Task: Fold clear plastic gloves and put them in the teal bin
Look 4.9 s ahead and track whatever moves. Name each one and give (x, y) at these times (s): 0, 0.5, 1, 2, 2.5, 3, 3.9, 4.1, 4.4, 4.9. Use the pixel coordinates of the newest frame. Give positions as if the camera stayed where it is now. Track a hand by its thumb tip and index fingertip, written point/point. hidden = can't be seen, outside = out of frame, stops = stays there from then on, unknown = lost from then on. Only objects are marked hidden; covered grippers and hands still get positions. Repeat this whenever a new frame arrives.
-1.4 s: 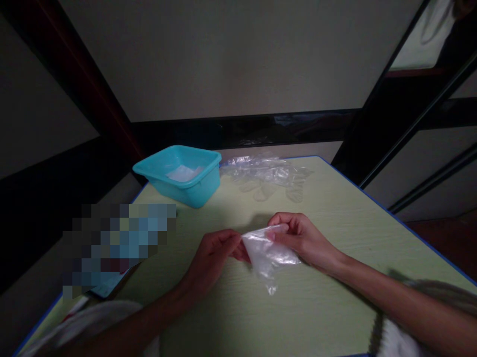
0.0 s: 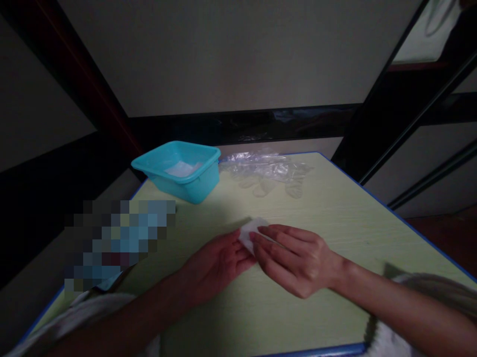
folded clear plastic glove: (253, 234) (258, 248) (257, 250) (255, 251) (256, 247) (253, 231) (248, 166) (234, 146) (207, 121) (186, 127)
left hand: (246, 233)/(254, 227) (241, 232)/(252, 228) (244, 233)/(256, 230) (243, 232)/(253, 232) (246, 232)/(254, 231) (257, 245)/(258, 242) (238, 231)/(245, 227) (232, 223)/(236, 221) (214, 218)/(220, 202) (191, 199)/(199, 174)
right hand: (261, 261)/(248, 263) (269, 229)/(259, 212) (265, 226)/(258, 205) (266, 255)/(246, 230) (263, 249)/(244, 222) (261, 237)/(245, 208) (247, 171)/(249, 148) (234, 149)/(237, 124) (206, 122)/(201, 92) (185, 126)/(178, 109)

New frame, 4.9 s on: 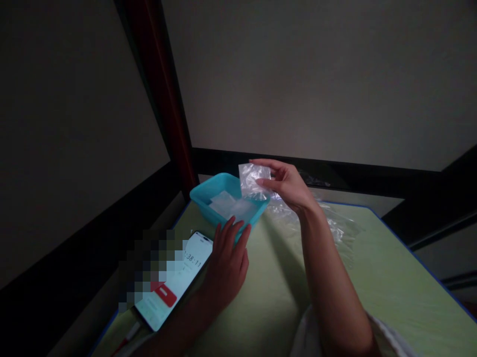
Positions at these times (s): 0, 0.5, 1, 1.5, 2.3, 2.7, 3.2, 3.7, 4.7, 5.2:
folded clear plastic glove: (254, 181) (247, 180) (244, 202) (237, 214) (232, 216) (227, 218) (225, 219) (224, 217) stops
teal plastic bin: (229, 201) (246, 217) (250, 229) (246, 228) (240, 224) stops
left hand: (241, 248)/(253, 226) (236, 255)/(251, 239) (243, 263)/(253, 263) (244, 264)/(255, 263) (241, 258)/(252, 254) stops
right hand: (255, 184)/(249, 163) (248, 184)/(241, 167) (247, 202)/(234, 192) (243, 209)/(235, 212) (234, 212)/(220, 213) (235, 214)/(219, 215) (235, 219)/(220, 212) (232, 220)/(222, 210) (237, 226)/(219, 236) (237, 218)/(222, 232)

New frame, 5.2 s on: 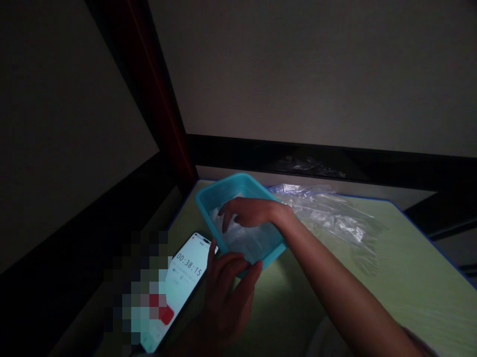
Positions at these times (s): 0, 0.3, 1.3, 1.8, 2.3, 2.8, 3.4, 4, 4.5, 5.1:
left hand: (248, 269)/(261, 268) (249, 269)/(261, 266) (248, 266)/(260, 267) (248, 268)/(261, 268) (247, 268)/(260, 266) (248, 267)/(261, 264) (248, 268)/(261, 264) (248, 266)/(260, 264) (248, 265)/(260, 263) (245, 249)/(257, 241)
right hand: (239, 219)/(222, 234) (237, 209)/(218, 217) unknown

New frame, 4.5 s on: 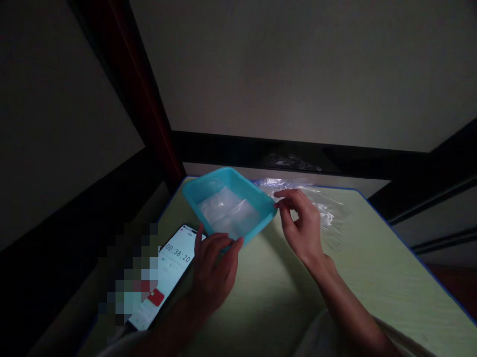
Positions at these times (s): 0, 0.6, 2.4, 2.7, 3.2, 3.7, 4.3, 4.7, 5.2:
unfolded clear plastic glove: hidden hidden (274, 286) (280, 292) (277, 302) (284, 308) (282, 312) (285, 303) (281, 302)
left hand: (233, 246)/(243, 242) (230, 233)/(241, 225) (272, 279)/(281, 265) (271, 274)/(281, 263) (275, 281)/(277, 267) (282, 286)/(284, 288) (269, 272)/(268, 261) (273, 308)/(291, 304) (263, 292)/(270, 294)
right hand: (284, 205)/(273, 200) (312, 271)/(296, 270) outside/(270, 355) (307, 352)/(293, 341) outside/(273, 345) (296, 316)/(288, 314) (293, 344)/(302, 351) (288, 342)/(293, 345) outside/(304, 352)

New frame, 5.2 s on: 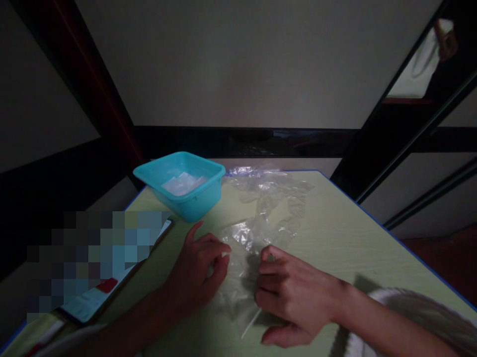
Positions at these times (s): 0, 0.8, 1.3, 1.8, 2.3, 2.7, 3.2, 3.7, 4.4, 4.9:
unfolded clear plastic glove: (244, 265) (253, 269) (256, 280) (266, 278) (256, 279) (253, 279) (257, 275) (259, 272) (261, 269) (255, 274)
left hand: (225, 257)/(234, 260) (225, 261)/(235, 251) (236, 272)/(247, 263) (241, 293)/(258, 270) (235, 263)/(244, 250) (232, 271)/(235, 233) (235, 271)/(236, 232) (235, 267)/(233, 229) (246, 306)/(262, 269) (240, 303)/(251, 282)
right hand: (258, 349)/(268, 309) (282, 353)/(284, 333) (264, 270)/(265, 264) (277, 234)/(273, 236) (264, 265)/(265, 274) (251, 281)/(246, 272) (247, 262)/(243, 226) (259, 241)/(261, 212) (262, 241)/(254, 224) (287, 245)/(274, 234)

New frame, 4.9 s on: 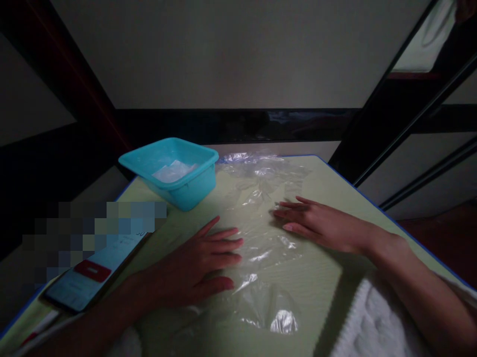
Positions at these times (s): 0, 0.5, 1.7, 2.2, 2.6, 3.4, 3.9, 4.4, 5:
left hand: (236, 285)/(248, 265) (238, 285)/(250, 260) (256, 275)/(259, 233) (253, 282)/(260, 235) (245, 299)/(253, 239) (267, 336)/(272, 253) (274, 338)/(278, 260) (266, 330)/(273, 261) (270, 315)/(270, 248)
right hand: (283, 229)/(270, 219) (269, 259)/(265, 215) (269, 267)/(264, 215) (274, 261)/(265, 216) (278, 253)/(265, 213) unknown

